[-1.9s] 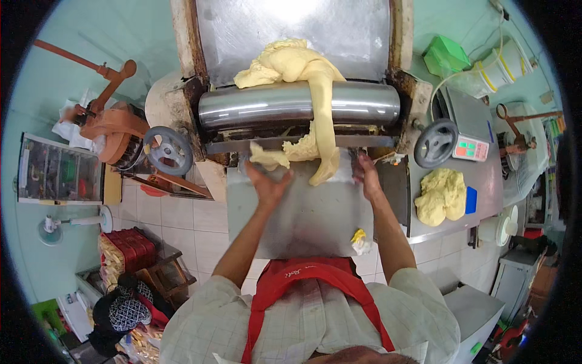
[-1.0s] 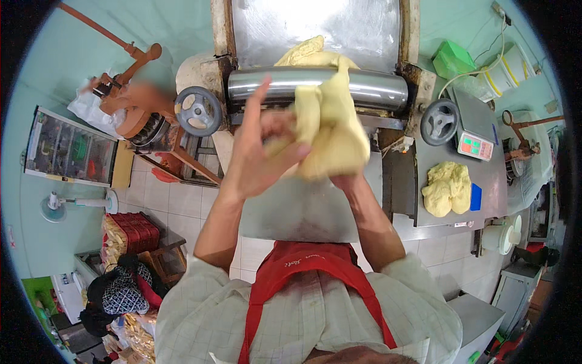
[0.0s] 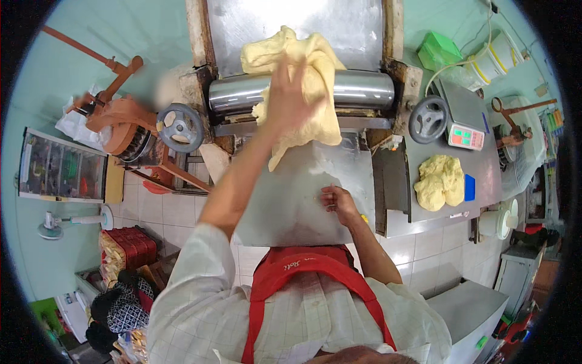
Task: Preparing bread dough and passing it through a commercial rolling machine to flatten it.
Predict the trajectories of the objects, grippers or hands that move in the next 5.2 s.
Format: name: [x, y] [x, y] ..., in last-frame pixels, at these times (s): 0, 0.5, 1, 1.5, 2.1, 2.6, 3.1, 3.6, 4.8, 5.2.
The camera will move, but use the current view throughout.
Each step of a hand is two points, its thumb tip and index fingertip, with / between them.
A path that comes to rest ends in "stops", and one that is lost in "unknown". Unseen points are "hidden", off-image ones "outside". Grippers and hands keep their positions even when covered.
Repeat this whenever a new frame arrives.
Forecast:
large yellow dough batch: [307, 82] [293, 88] [308, 139] [301, 85] [309, 99] [313, 83] [312, 93] [325, 91] [305, 87] [310, 96]
left hand: [317, 93]/[299, 60] [284, 131]/[267, 120] [287, 181]/[285, 182] [321, 110]/[286, 70] [320, 62]/[303, 49] [297, 147]/[280, 127] [255, 134]/[265, 132] [263, 134]/[265, 138] [328, 109]/[301, 62] [312, 58]/[289, 35]
right hand: [332, 183]/[322, 190] [355, 124]/[347, 128] [324, 172]/[314, 166] [313, 117]/[293, 118] [323, 192]/[313, 198] [321, 198]/[315, 205] [356, 126]/[348, 128] [316, 133]/[311, 134] [322, 99]/[307, 89] [310, 159]/[300, 153]

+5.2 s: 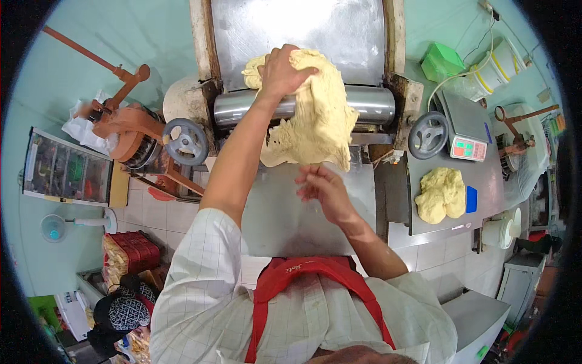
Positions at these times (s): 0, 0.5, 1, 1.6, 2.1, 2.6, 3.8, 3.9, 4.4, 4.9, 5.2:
large yellow dough batch: [316, 109] [321, 100] [330, 90] [332, 130] [318, 151] [305, 108] [294, 126] [285, 146] [292, 180] [298, 89] [311, 101]
left hand: [318, 73]/[297, 50] [311, 109]/[296, 85] [270, 154]/[267, 158] [277, 150]/[281, 151] [275, 180]/[267, 149] [312, 76]/[296, 60] [293, 156]/[284, 149] [284, 152]/[279, 147] [307, 198]/[293, 186] [328, 99]/[299, 65] [331, 64]/[306, 46]
right hand: [314, 172]/[305, 166] [320, 221]/[317, 221] [359, 154]/[354, 157] [316, 158]/[309, 156] [325, 164]/[310, 151] [333, 164]/[306, 161] [350, 146]/[345, 149] [331, 151]/[324, 154] [328, 202]/[313, 195] [335, 111]/[320, 97] [331, 190]/[317, 183]

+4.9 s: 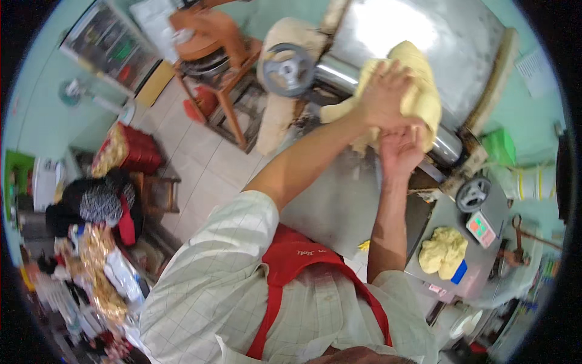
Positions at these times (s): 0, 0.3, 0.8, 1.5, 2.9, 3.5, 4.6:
large yellow dough batch: [405, 96] [403, 111] [407, 87] [390, 86] [361, 156] [364, 155] [341, 192]
left hand: [423, 120]/[413, 78] [433, 94]/[421, 67] [401, 138]/[405, 115] [339, 128]/[337, 114] [341, 153]/[328, 128] [347, 149]/[339, 130] [307, 191]/[302, 174]
right hand: [419, 132]/[411, 113] [373, 193]/[364, 180] [356, 206]/[352, 203] [403, 167]/[402, 163] [392, 179]/[383, 173] [371, 170]/[373, 171] [366, 199]/[377, 187]

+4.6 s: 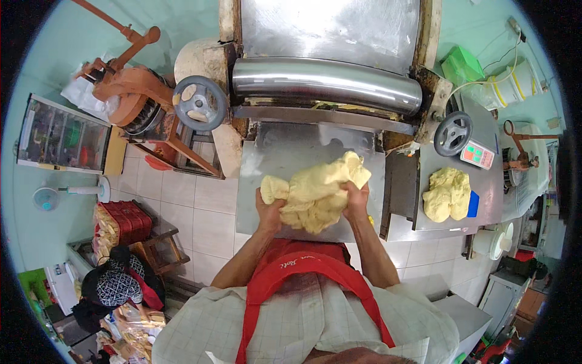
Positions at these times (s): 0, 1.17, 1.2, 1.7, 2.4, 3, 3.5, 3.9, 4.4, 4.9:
large yellow dough batch: [315, 189] [343, 31] [346, 31] [346, 36] [335, 37] [336, 46] [325, 129] [330, 135] [322, 144] [336, 151]
left hand: [285, 199]/[274, 184] [231, 77]/[224, 64] [231, 78]/[224, 65] [232, 76]/[226, 66] [228, 73]/[226, 66] [227, 74]/[224, 69] [229, 69]/[227, 64] [293, 154]/[288, 130] [272, 119]/[281, 114] [326, 186]/[323, 162]
right hand: [346, 181]/[352, 164] outside outside outside outside [320, 7]/outside [324, 55]/[348, 47] [329, 158]/[341, 143] [337, 131]/[337, 135] [354, 132]/[352, 133]

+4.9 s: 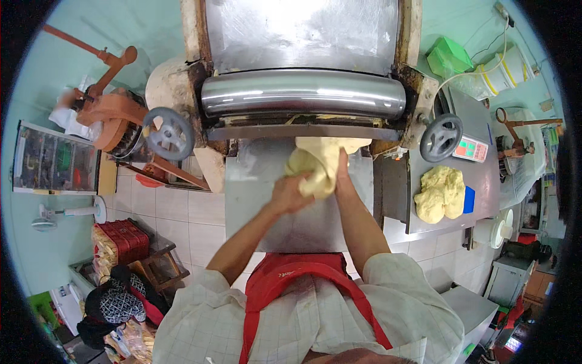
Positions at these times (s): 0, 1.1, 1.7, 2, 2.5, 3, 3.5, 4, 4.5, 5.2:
large yellow dough batch: [318, 162] [303, 24] [296, 30] [297, 33] [294, 38] [293, 42] [290, 51] [277, 152] [298, 147] [303, 161]
left hand: [311, 197]/[307, 172] [190, 99]/[183, 86] [189, 100]/[186, 92] [189, 98]/[185, 90] [189, 98]/[185, 92] [189, 98]/[186, 91] [190, 95]/[187, 89] [195, 110]/[181, 97] [238, 127]/[250, 129] [298, 166]/[296, 154]
right hand: [337, 138]/[335, 139] outside outside outside outside outside [286, 33]/[296, 21] [289, 117]/[299, 91] [318, 142]/[320, 151] [337, 137]/[332, 137]

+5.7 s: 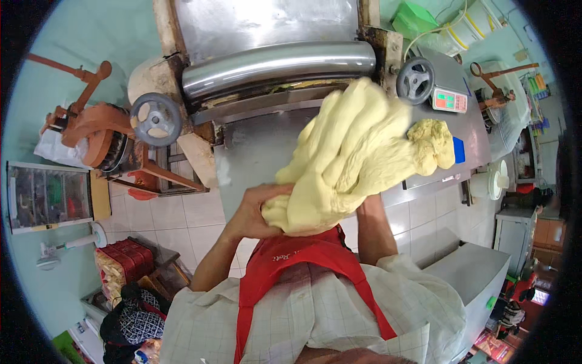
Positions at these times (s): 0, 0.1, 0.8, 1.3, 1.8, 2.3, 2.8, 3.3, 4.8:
large yellow dough batch: [341, 159] [363, 127] [277, 13] [280, 17] [284, 18] [277, 23] [270, 32] [287, 112] [327, 118]
left hand: [287, 229]/[293, 190] [281, 209]/[273, 158] [172, 82]/[168, 73] [173, 84]/[170, 77] [173, 81]/[171, 75] [172, 82]/[171, 77] [172, 78]/[173, 74] [175, 74]/[177, 69] [418, 175]/[431, 165]
right hand: [387, 122]/[384, 96] [383, 81]/[388, 56] outside outside outside outside outside [257, 41]/[275, 22] [420, 186]/[419, 180]

